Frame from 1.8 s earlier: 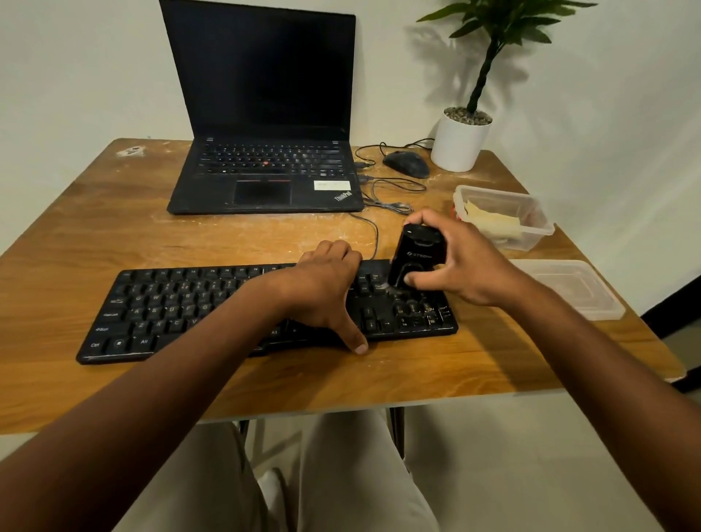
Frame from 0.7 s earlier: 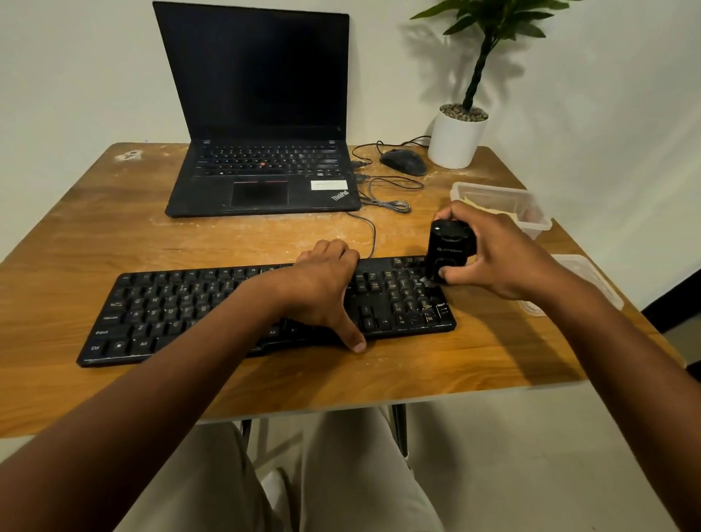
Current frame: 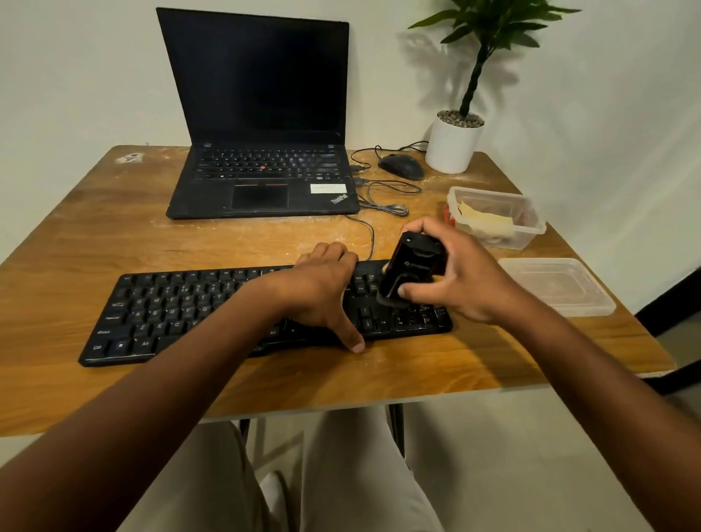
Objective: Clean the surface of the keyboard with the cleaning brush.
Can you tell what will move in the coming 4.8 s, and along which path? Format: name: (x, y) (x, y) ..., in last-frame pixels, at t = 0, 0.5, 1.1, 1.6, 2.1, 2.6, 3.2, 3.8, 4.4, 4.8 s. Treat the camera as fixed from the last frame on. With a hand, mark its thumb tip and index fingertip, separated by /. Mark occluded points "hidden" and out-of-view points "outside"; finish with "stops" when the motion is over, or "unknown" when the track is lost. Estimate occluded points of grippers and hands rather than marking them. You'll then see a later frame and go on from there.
black keyboard cleaning brush: (411, 269) (410, 277) (432, 287) (436, 288) (432, 289) (402, 241) (412, 248) (425, 251) (442, 260) (436, 232)
right hand: (404, 293)/(403, 245) (403, 302)/(402, 254) (425, 316)/(417, 268) (427, 316)/(420, 268) (423, 316)/(418, 268) (393, 263)/(394, 218) (402, 272)/(404, 228) (415, 275)/(415, 233) (431, 287)/(430, 243) (424, 255)/(429, 211)

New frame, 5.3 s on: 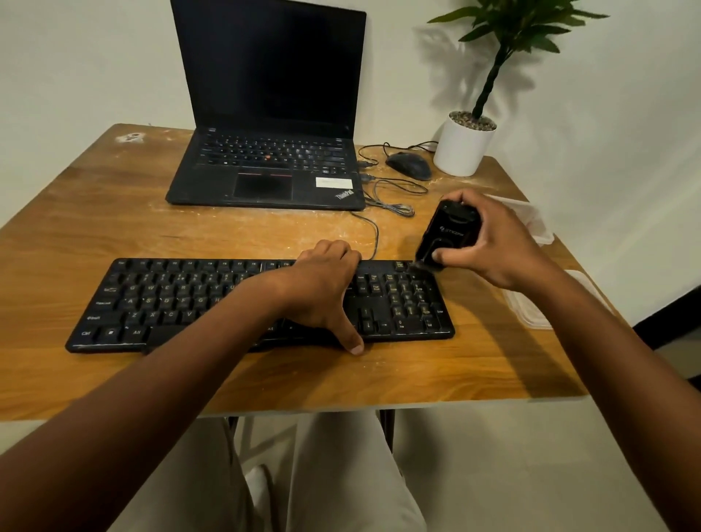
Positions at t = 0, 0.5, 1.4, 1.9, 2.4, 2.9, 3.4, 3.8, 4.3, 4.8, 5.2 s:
black keyboard cleaning brush: (447, 235) (463, 270) (396, 249) (365, 240) (361, 273) (359, 273) (383, 223) (395, 242) (401, 243) (443, 247) (521, 257)
left hand: (360, 350)/(363, 262) (359, 349)/(362, 258) (360, 348)/(360, 257) (363, 348)/(339, 260) (329, 352)/(325, 254) (327, 353)/(325, 262) (329, 353)/(325, 260) (329, 354)/(325, 252) (329, 354)/(325, 250) (356, 354)/(346, 243) (459, 335)/(442, 229)
right hand: (435, 259)/(440, 212) (449, 296)/(450, 248) (386, 276)/(384, 231) (356, 263)/(356, 219) (356, 303)/(347, 253) (354, 300)/(345, 253) (370, 241)/(397, 182) (390, 252)/(415, 191) (402, 240)/(411, 207) (439, 241)/(458, 213) (514, 251)/(542, 228)

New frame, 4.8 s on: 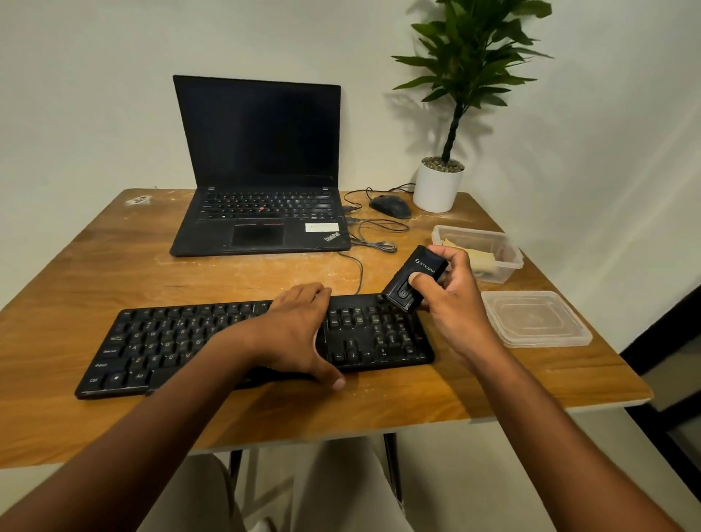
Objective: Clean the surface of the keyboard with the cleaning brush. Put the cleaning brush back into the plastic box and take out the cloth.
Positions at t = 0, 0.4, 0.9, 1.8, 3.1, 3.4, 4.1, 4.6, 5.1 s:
black keyboard cleaning brush: (415, 279) (485, 282) (542, 297) (542, 310) stops
pale yellow cloth: (478, 258) (478, 258) (478, 258) (478, 258) (478, 258) (453, 244) (428, 221) (311, 282) (249, 287)
left hand: (345, 383)/(332, 281) (439, 358)/(416, 262) (517, 355)/(493, 268) (519, 355)/(495, 270) (430, 286)/(413, 221) (431, 285)/(413, 220) (404, 240)/(372, 194) (307, 275)/(309, 267) (263, 277)/(263, 274)
right hand: (413, 273)/(428, 247) (481, 277)/(504, 255) (537, 288)/(558, 273) (541, 297)/(558, 304) (461, 255)/(457, 245) (460, 255)/(462, 249) (424, 222)/(425, 211) (329, 277)/(335, 247) (289, 292)/(283, 284)

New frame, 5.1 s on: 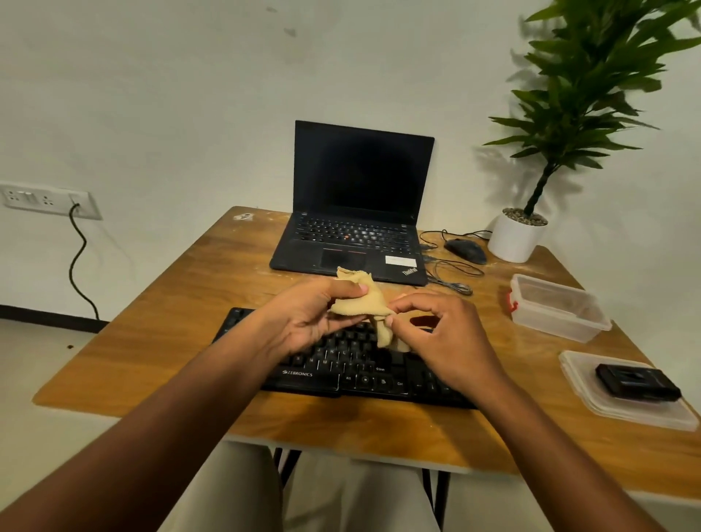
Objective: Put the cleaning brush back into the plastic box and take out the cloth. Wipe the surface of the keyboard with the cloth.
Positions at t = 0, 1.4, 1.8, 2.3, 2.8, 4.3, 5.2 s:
pale yellow cloth: (369, 305) (351, 291) (341, 305) (361, 278) (315, 331) (278, 309) (286, 314)
left hand: (366, 298)/(363, 295) (322, 252)/(333, 266) (307, 265)/(315, 267) (256, 300)/(257, 277) (218, 390)/(238, 296) (220, 388)/(242, 291) (220, 386)/(242, 291)
right hand: (388, 315)/(384, 308) (377, 277)/(369, 272) (347, 298)/(335, 294) (355, 263)/(342, 269) (262, 344)/(260, 312) (236, 327)/(242, 293) (258, 331)/(257, 303)

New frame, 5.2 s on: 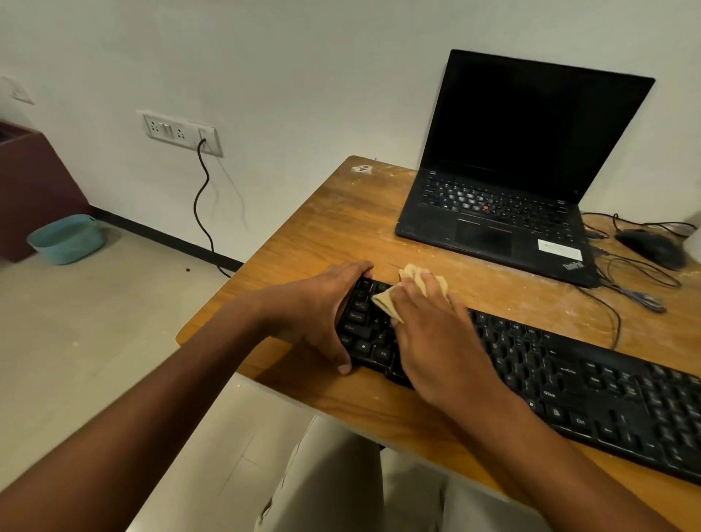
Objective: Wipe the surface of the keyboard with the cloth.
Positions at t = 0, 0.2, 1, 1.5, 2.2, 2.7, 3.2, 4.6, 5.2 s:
pale yellow cloth: (412, 293) (385, 303) (403, 295) (444, 307) (410, 318) (404, 295) (421, 289) (552, 280) (491, 327)
left hand: (347, 368)/(374, 261) (347, 370)/(373, 260) (346, 370)/(376, 261) (345, 369)/(376, 262) (347, 372)/(377, 263) (349, 370)/(376, 259) (346, 375)/(380, 261) (395, 381)/(425, 282) (394, 382)/(430, 290)
right hand: (396, 315)/(393, 280) (352, 350)/(346, 303) (393, 317)/(390, 277) (456, 304)/(428, 276) (387, 348)/(364, 322) (360, 316)/(358, 283) (454, 254)/(422, 269) (566, 269)/(559, 230) (460, 343)/(456, 304)

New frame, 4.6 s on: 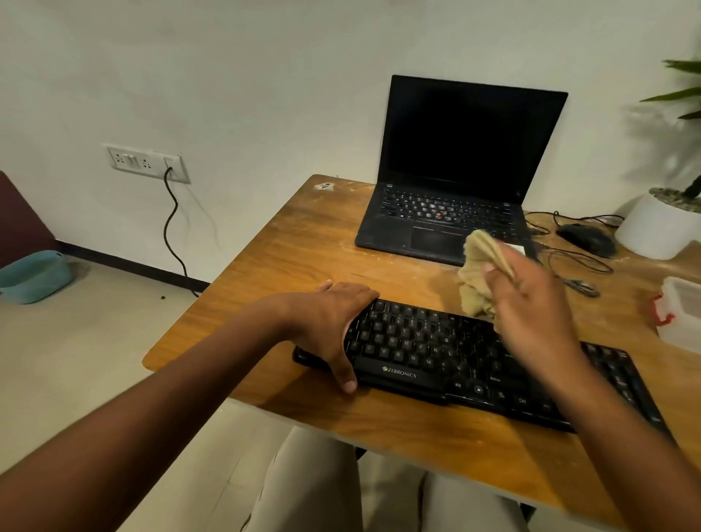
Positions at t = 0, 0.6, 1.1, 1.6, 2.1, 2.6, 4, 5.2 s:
pale yellow cloth: (482, 274) (438, 322) (429, 314) (422, 312) (408, 314) (411, 311) (492, 335) (525, 346)
left hand: (355, 381)/(381, 287) (354, 382)/(385, 294) (355, 386)/(386, 296) (355, 388)/(388, 296) (356, 387)/(389, 296) (357, 387)/(388, 298) (363, 387)/(390, 290) (414, 400)/(431, 304)
right hand: (492, 264)/(483, 230) (410, 339)/(407, 304) (398, 333)/(398, 301) (385, 337)/(389, 300) (379, 352)/(382, 313) (377, 339)/(381, 303) (521, 317)/(495, 306) (547, 331)/(514, 323)

